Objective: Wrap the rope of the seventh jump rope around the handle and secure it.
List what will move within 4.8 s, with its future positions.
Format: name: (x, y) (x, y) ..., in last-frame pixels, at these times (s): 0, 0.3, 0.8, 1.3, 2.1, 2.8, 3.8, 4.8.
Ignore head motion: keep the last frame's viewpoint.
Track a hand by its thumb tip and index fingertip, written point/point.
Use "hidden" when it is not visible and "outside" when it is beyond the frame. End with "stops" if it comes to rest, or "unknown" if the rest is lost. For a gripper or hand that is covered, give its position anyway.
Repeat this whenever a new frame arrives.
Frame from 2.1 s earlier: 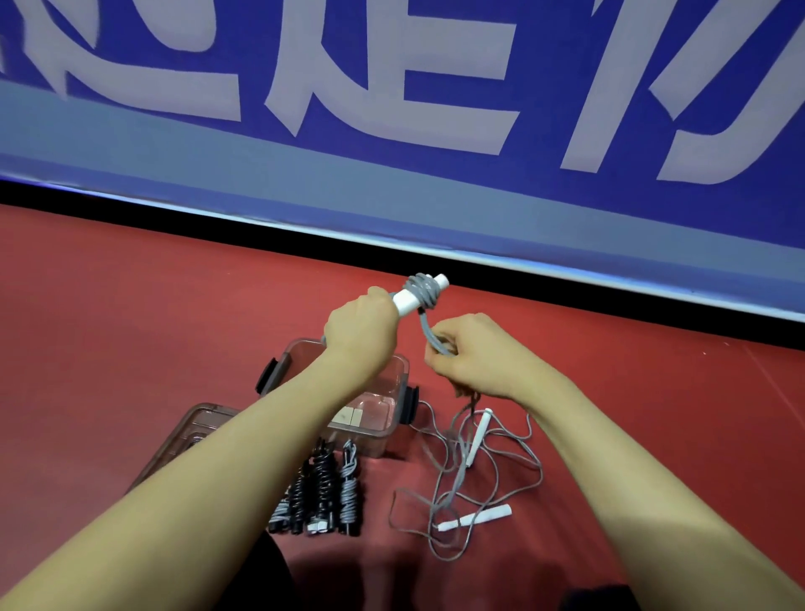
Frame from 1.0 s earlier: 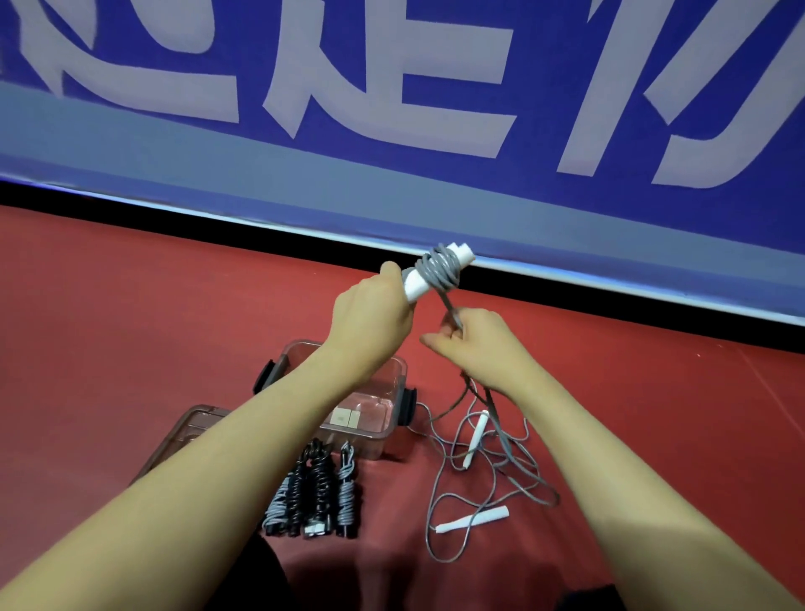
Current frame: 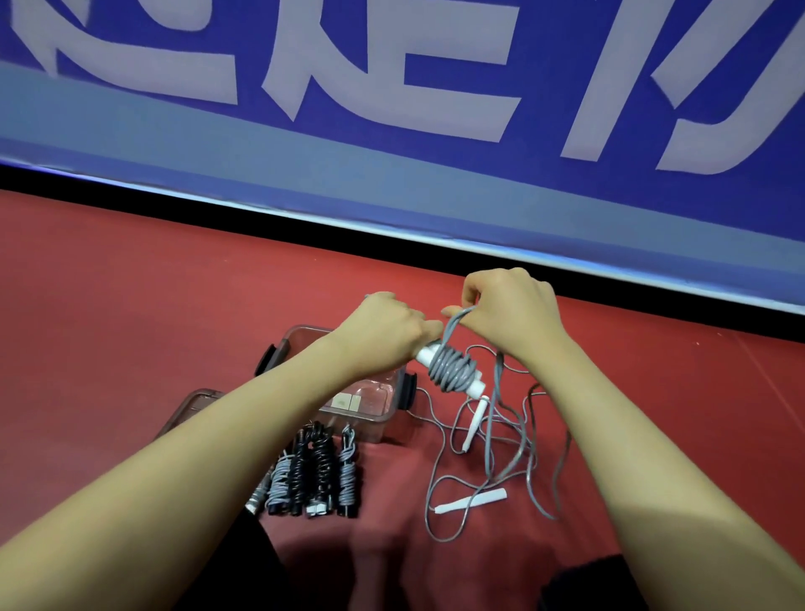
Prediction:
gray jump rope with white handles: (449, 367) (457, 335) (410, 254) (396, 280) (449, 366) (411, 251) (436, 332) (438, 253)
left hand: (404, 348)/(407, 346) (429, 316)/(425, 309) (383, 276)/(380, 279) (355, 301)/(355, 290) (423, 354)/(413, 333) (390, 279)/(391, 259) (389, 326)/(386, 321) (437, 282)/(421, 259)
right hand: (445, 300)/(466, 302) (461, 305)/(470, 314) (422, 298)/(437, 317) (427, 315)/(440, 331) (435, 287)/(446, 314) (438, 315)/(437, 334) (427, 285)/(441, 294) (457, 263)/(465, 269)

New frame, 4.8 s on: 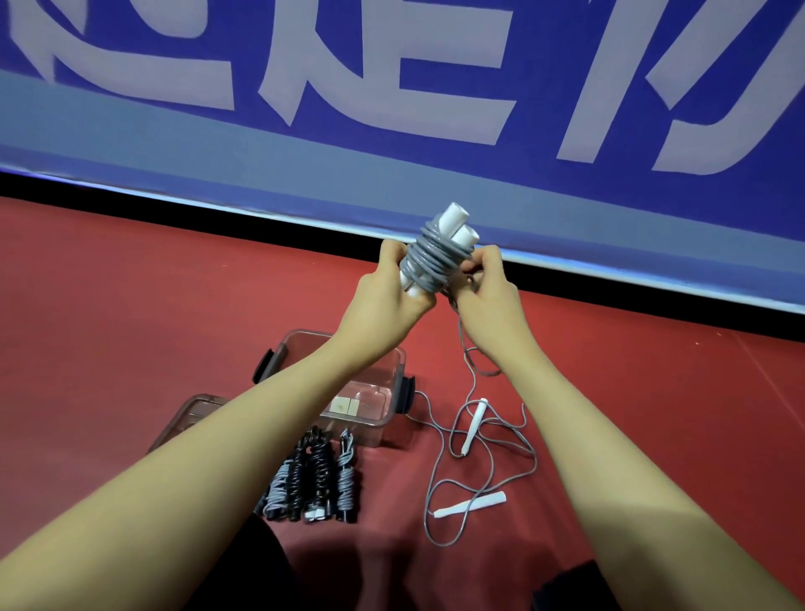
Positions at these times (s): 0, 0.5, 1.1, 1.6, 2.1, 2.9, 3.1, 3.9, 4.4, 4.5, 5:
gray jump rope with white handles: (431, 258) (418, 261) (404, 262) (397, 300) (429, 362) (416, 241) (407, 252) (396, 270) (412, 308) (416, 323) (428, 354)
left hand: (431, 287)/(415, 265) (408, 294)/(397, 279) (395, 288)/(382, 276) (361, 305)/(362, 292) (373, 372)/(382, 359) (419, 274)/(405, 258) (404, 284)/(392, 251) (385, 296)/(370, 288) (375, 313)/(371, 302) (386, 318)/(383, 307) (409, 331)/(399, 311)
right hand: (451, 268)/(459, 274) (423, 294)/(441, 298) (417, 297)/(429, 307) (413, 286)/(424, 297) (473, 240)/(476, 255) (488, 272)/(482, 295) (472, 300)/(459, 316) (443, 317)/(445, 323) (422, 335)/(436, 338) (420, 320)/(429, 318) (414, 328)/(434, 330)

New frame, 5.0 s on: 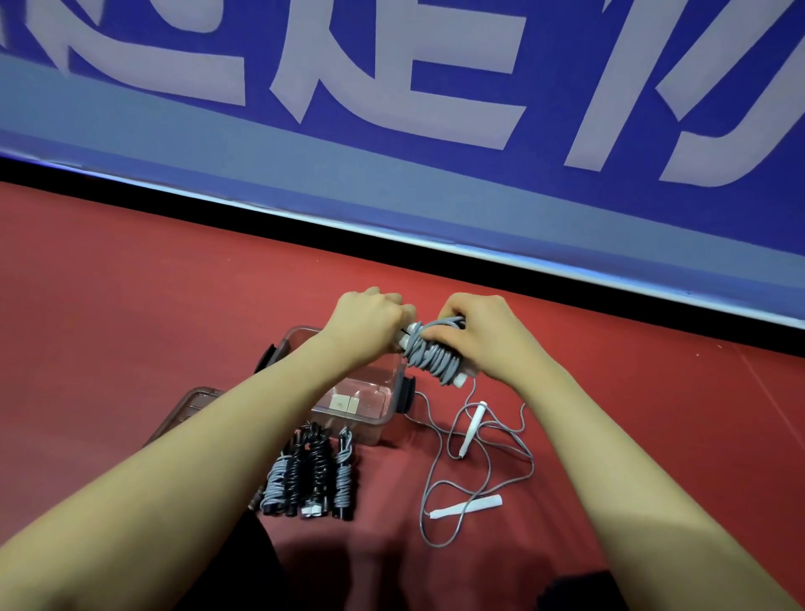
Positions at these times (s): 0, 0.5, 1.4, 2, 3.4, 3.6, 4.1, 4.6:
gray jump rope with white handles: (431, 354) (432, 376) (426, 264) (419, 298) (447, 307) (452, 304) (433, 285) (422, 286)
left hand: (413, 331)/(404, 311) (393, 354)/(397, 350) (403, 289)/(395, 255) (374, 312)/(379, 285) (442, 313)/(409, 246) (460, 330)/(455, 286) (432, 333)/(433, 268) (418, 319)/(412, 281)
right hand: (418, 328)/(439, 330) (445, 312)/(431, 307) (421, 318)/(435, 332) (402, 340)/(428, 348) (476, 277)/(464, 297) (479, 275)/(463, 294) (456, 278)/(437, 289) (448, 298)/(427, 278)

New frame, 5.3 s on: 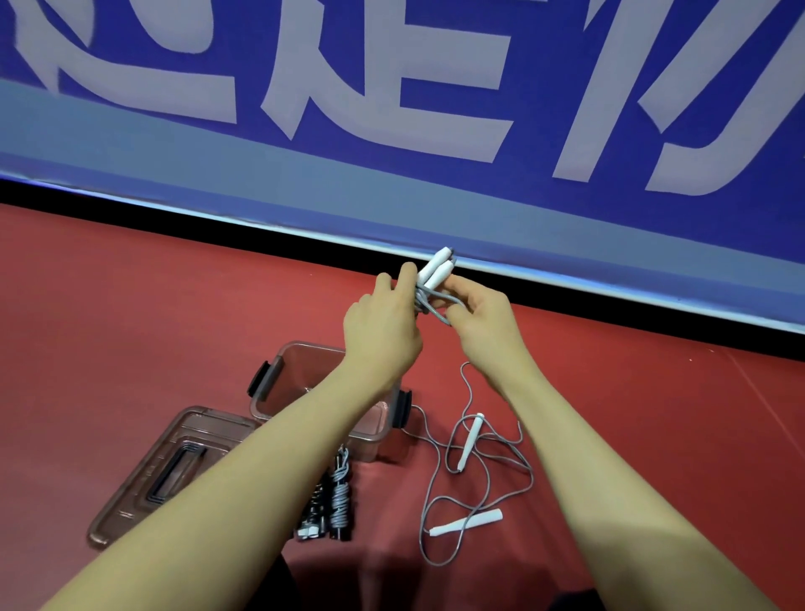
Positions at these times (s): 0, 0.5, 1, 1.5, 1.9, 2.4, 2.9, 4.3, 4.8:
gray jump rope with white handles: (426, 294) (430, 298) (438, 306) (438, 304) (440, 303) (436, 299) (432, 301) (455, 293) (443, 299)
left hand: (404, 313)/(406, 277) (427, 335)/(442, 280) (435, 334)/(432, 309) (429, 333)/(425, 305) (430, 325)/(426, 302) (421, 319)/(419, 301) (419, 327)/(415, 305) (443, 271)/(438, 308) (472, 282)/(432, 303)
right hand: (450, 312)/(416, 282) (445, 297)/(449, 257) (450, 304)/(466, 271) (458, 301)/(454, 259) (467, 302)/(458, 271) (440, 300)/(447, 269) (447, 293)/(448, 283) (457, 302)/(470, 291) (465, 297)/(475, 290)

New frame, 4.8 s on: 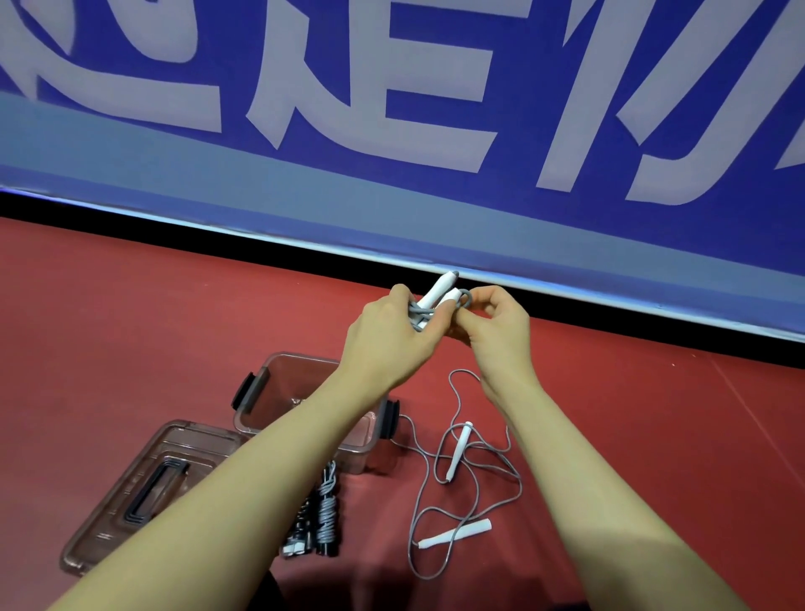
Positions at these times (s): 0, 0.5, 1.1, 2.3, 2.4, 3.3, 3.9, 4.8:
gray jump rope with white handles: (426, 311) (417, 310) (427, 314) (436, 331) (436, 333) (437, 344) (417, 332) (363, 367)
left hand: (455, 294)/(417, 314) (444, 294)/(404, 320) (424, 332)/(402, 304) (413, 349)/(414, 319) (417, 347)/(421, 311) (418, 350)/(425, 324) (403, 342)/(405, 310) (362, 387)/(364, 340)
right hand: (449, 308)/(458, 302) (444, 320)/(445, 303) (445, 316)/(445, 312) (464, 287)/(455, 288) (472, 283)/(462, 291) (460, 309)/(455, 313) (438, 324)/(428, 306) (377, 361)/(369, 343)

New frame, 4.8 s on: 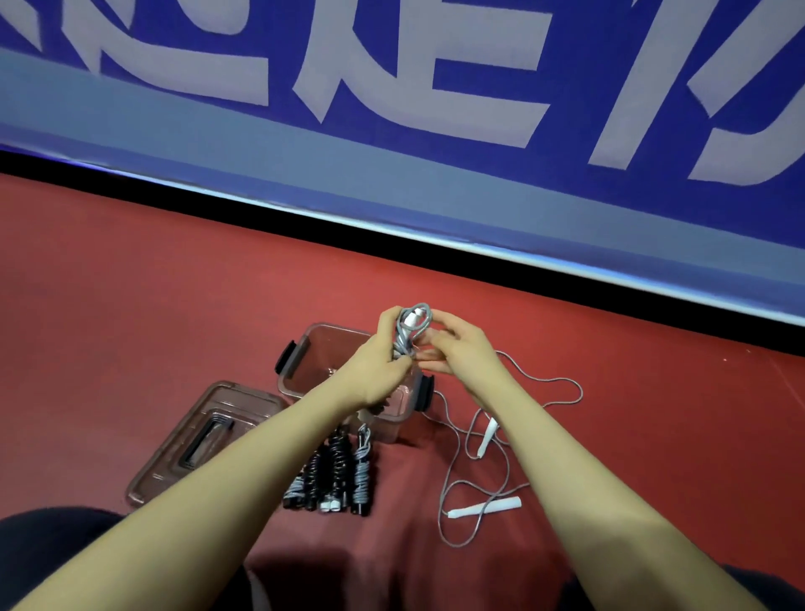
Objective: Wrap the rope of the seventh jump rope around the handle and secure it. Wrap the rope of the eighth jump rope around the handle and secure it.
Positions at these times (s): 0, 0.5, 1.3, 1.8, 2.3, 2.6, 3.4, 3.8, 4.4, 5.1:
gray jump rope with white handles: (406, 336) (341, 406) (301, 438) (295, 429) (293, 446) (293, 446) (293, 446) (293, 446) (293, 446) hidden
gray jump rope with white handles: (488, 454) (488, 454) (488, 454) (488, 454) (488, 454) (488, 454) (503, 432) (500, 430) (495, 430) (503, 426)
left hand: (406, 354)/(410, 308) (352, 417)/(343, 384) (306, 443)/(294, 417) (299, 444)/(284, 420) (325, 437)/(325, 433) (420, 434)/(419, 435) (447, 444)/(460, 430) (456, 431)/(455, 427) (489, 373)/(488, 372) (526, 276)/(527, 268)
right hand: (422, 330)/(415, 312) (365, 422)/(351, 414) (319, 448)/(307, 444) (330, 443)/(318, 446) (362, 437)/(348, 438) (450, 440)/(441, 437) (467, 454)/(466, 450) (467, 450)/(470, 441) (486, 389)/(490, 402) (474, 325)/(476, 320)

